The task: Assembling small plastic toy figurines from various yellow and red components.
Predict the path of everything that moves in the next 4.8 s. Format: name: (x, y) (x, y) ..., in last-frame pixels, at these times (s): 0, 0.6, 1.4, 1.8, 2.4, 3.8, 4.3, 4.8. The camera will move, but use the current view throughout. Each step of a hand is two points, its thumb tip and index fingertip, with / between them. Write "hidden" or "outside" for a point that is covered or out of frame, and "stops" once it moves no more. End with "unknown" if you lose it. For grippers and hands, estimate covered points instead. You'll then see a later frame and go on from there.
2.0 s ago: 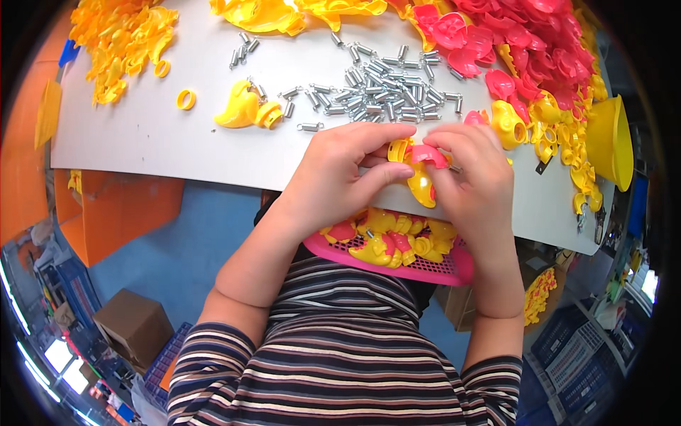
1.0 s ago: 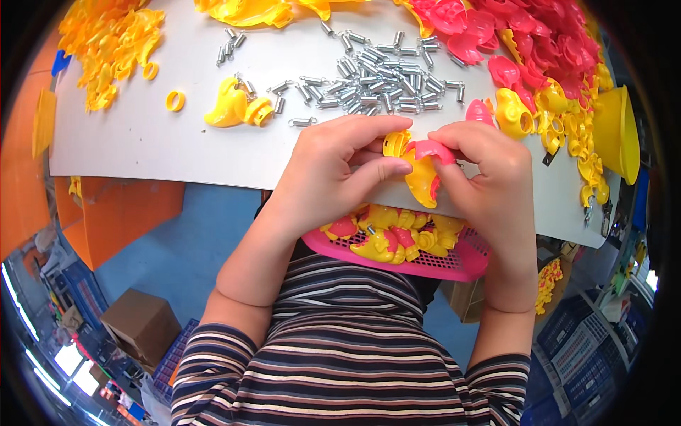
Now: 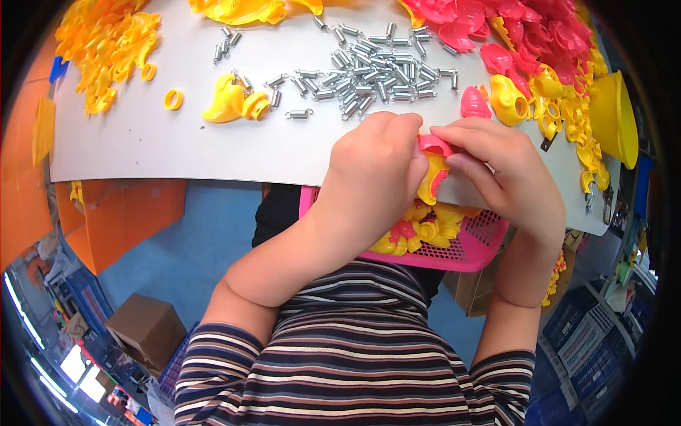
yellow toy body half with spring and red spine: (431, 178) (435, 177) (424, 168) (434, 168) (403, 166) (404, 139) (409, 146) (422, 154)
red plastic belly piece: (433, 144) (432, 146) (413, 146) (427, 145) (388, 196) (419, 176) (423, 179) (425, 188)
yellow toy body mating half: hidden hidden hidden hidden hidden (441, 133) (447, 147) (462, 154)
left hand: (413, 150)/(416, 122) (416, 161)/(419, 129) (416, 190)/(402, 116) (427, 166)/(414, 131) (390, 170)/(414, 148) (420, 197)/(401, 98) (425, 200)/(410, 114) (425, 200)/(413, 124)
right hand: (457, 163)/(438, 134) (451, 160)/(443, 137) outside (526, 218)/(522, 182) (415, 178)/(396, 125) (442, 153)/(432, 98) (474, 156)/(448, 109) (456, 197)/(453, 114)

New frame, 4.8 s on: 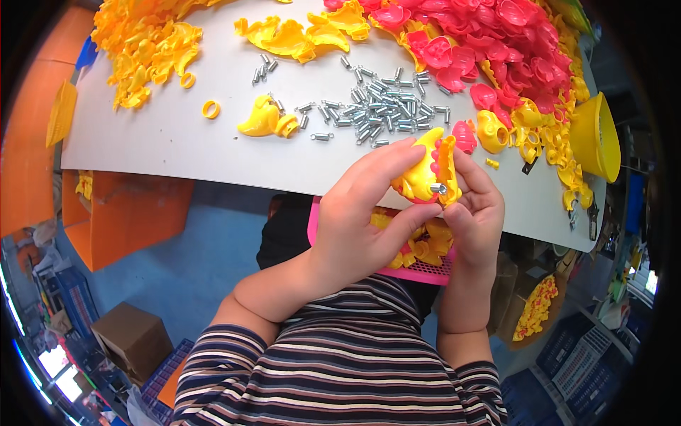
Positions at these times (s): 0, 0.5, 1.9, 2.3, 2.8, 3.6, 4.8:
yellow toy body half with spring and red spine: (419, 173) (442, 182) (444, 181) (452, 183) (435, 191) (420, 187) (423, 219)
yellow toy body mating half: (451, 173) (462, 178) (465, 176) (468, 178) (455, 187) (428, 184) (435, 191)
left hand: (421, 210)/(412, 147) (434, 222)/(431, 159) (432, 212)/(437, 159) (435, 221)/(441, 166) (434, 231)/(430, 163) (415, 195)/(416, 153) (425, 243)/(438, 180)
right hand: (446, 205)/(445, 142) (454, 212)/(447, 146) (449, 217)/(457, 149) (450, 222)/(459, 151) (426, 219)/(448, 155) (421, 216)/(436, 160) (438, 232)/(452, 185)

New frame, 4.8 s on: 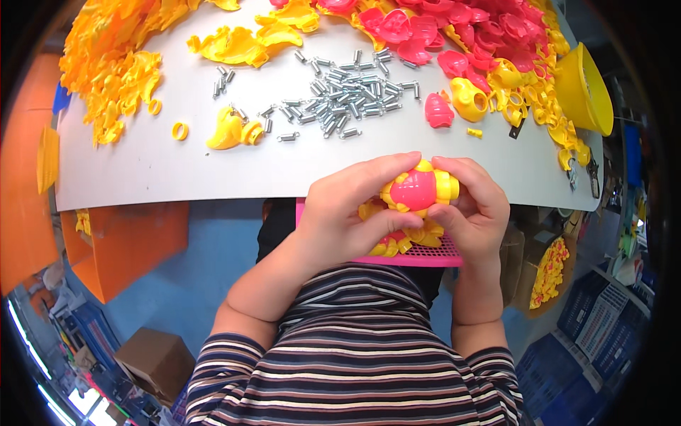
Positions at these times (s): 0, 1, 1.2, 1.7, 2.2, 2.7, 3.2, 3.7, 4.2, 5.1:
yellow toy body half with spring and red spine: (413, 202) (384, 209) (384, 206) (413, 206) (413, 216) (414, 221) (413, 233) (399, 238) stops
red plastic belly piece: (414, 190) (374, 205) (374, 203) (411, 195) (390, 233) (397, 230) stops
yellow toy body mating half: (421, 170) (390, 204) (390, 202) (419, 197) (417, 210) (417, 217) (421, 233) (405, 237) stops
small yellow plastic ring: hidden hidden (536, 111) (449, 186) (440, 205) (436, 213) hidden hidden hidden hidden
yellow toy body half shell: hidden hidden hidden hidden hidden hidden hidden hidden (301, 41) (396, 167)
left hand: (414, 228)/(417, 161) (406, 233)/(403, 167) (403, 231)/(403, 167) (420, 220)/(426, 167) (418, 228)/(430, 179) (418, 240)/(433, 195) (406, 269)/(429, 218) outside (285, 28)/(289, 17) (384, 162)/(387, 147)
right hand: (425, 216)/(433, 163) (530, 129)/(540, 120) (533, 119)/(544, 107) (461, 196)/(448, 161) (434, 233)/(435, 183) (431, 237)/(431, 193) (488, 201)/(484, 194) (494, 158)/(490, 156) (504, 162)/(496, 159) (447, 141)/(447, 125)

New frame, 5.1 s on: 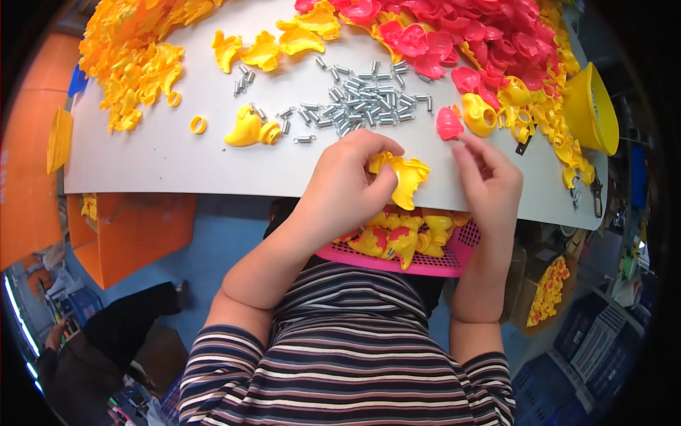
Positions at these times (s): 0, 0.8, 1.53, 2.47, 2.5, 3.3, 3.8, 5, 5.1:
yellow toy body half shell: (404, 177) (402, 165) (398, 174) (407, 177) (409, 177) (404, 159) (409, 164) (405, 167) (403, 167)
small metal spring: hidden (440, 172) (429, 183) (434, 181) (436, 180) (423, 137) (425, 145) (426, 154) (426, 155)
red plastic belly piece: hidden hidden hidden hidden hidden hidden hidden (418, 67) (424, 96)
left hand: (393, 171)/(397, 157) (388, 151)/(386, 145) (401, 176)/(392, 159) (410, 203)/(406, 144) (409, 209)/(409, 144) (394, 180)/(393, 154) (404, 187)/(400, 163) (395, 186)/(398, 145) (392, 184)/(397, 144)
right hand: (454, 154)/(455, 139) (451, 175)/(444, 165) (436, 181)/(432, 169) (437, 176)/(429, 185) (440, 175)/(432, 185) (456, 68)/(462, 62) (464, 64)/(470, 58) (414, 57)/(412, 43) (427, 91)/(425, 79)

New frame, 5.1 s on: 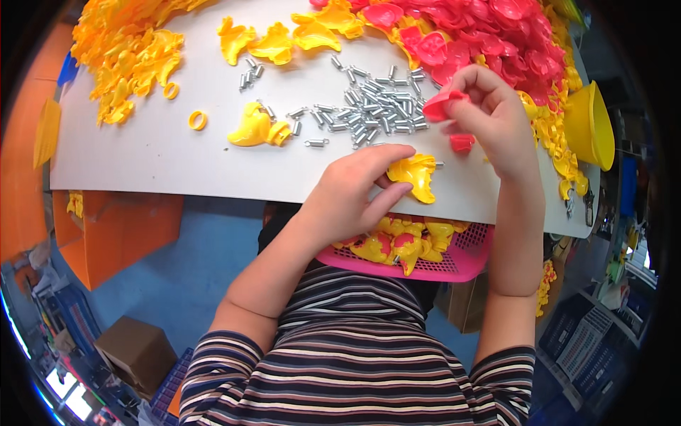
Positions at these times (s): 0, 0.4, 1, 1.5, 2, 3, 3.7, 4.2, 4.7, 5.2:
yellow toy body half shell: (416, 175) (417, 171) (415, 178) (412, 180) (403, 174) (404, 182) (402, 177) (403, 173) (401, 174) (422, 183)
red plastic belly piece: (443, 105) (474, 137) (415, 156) (410, 158) (410, 153) (416, 165) (418, 172) (420, 172) (422, 180) (424, 159)
left hand: (403, 191)/(412, 152) (404, 181)/(392, 126) (402, 183)/(392, 128) (397, 179)/(386, 122) (399, 172)/(376, 116) (393, 173)/(388, 141) (392, 174)/(394, 146) (393, 177)/(394, 147) (397, 174)/(398, 151) (403, 170)/(392, 143)
right hand: (446, 101)/(445, 88) (471, 135)/(466, 119) (430, 157)/(430, 146) (429, 164)/(427, 154) (421, 163)/(425, 156) (415, 165)/(424, 159) (417, 173)/(429, 168) (414, 170)/(427, 165) (420, 181)/(422, 167) (444, 181)/(437, 159)

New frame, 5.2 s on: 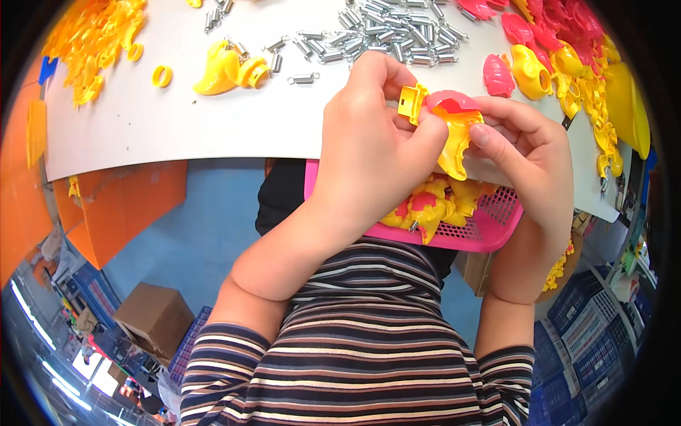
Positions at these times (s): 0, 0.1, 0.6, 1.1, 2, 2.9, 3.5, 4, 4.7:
yellow toy body half shell: (447, 133) (450, 132) (453, 143) (460, 153) (424, 127) (427, 136) (444, 148) (453, 132) (479, 157)
small metal spring: hidden hidden hidden (482, 122) (394, 104) (391, 117) (418, 138) (445, 144) (501, 183)
red plastic belly piece: (450, 102) (451, 103) (452, 110) (450, 120) (407, 154) (417, 171) (439, 185) (459, 172) hidden
yellow toy body mating half: hidden hidden hidden hidden (561, 93) (539, 152) (538, 151) (532, 148) (509, 154)
left hand: (423, 114)/(407, 80) (427, 114)/(419, 82) (433, 112)/(448, 96) (435, 118)/(449, 94) (411, 117)/(426, 87) (417, 147)/(425, 93) (447, 178)/(446, 100) (473, 188)/(460, 87) (479, 210)/(487, 119)
right hand: (476, 134)/(466, 104) (475, 126)/(465, 102) (474, 130)/(463, 109) (471, 131)/(466, 106) (554, 87)/(561, 79) (541, 135)/(537, 129) (524, 158)/(551, 138) (573, 166)/(514, 112) (505, 198)/(489, 116)

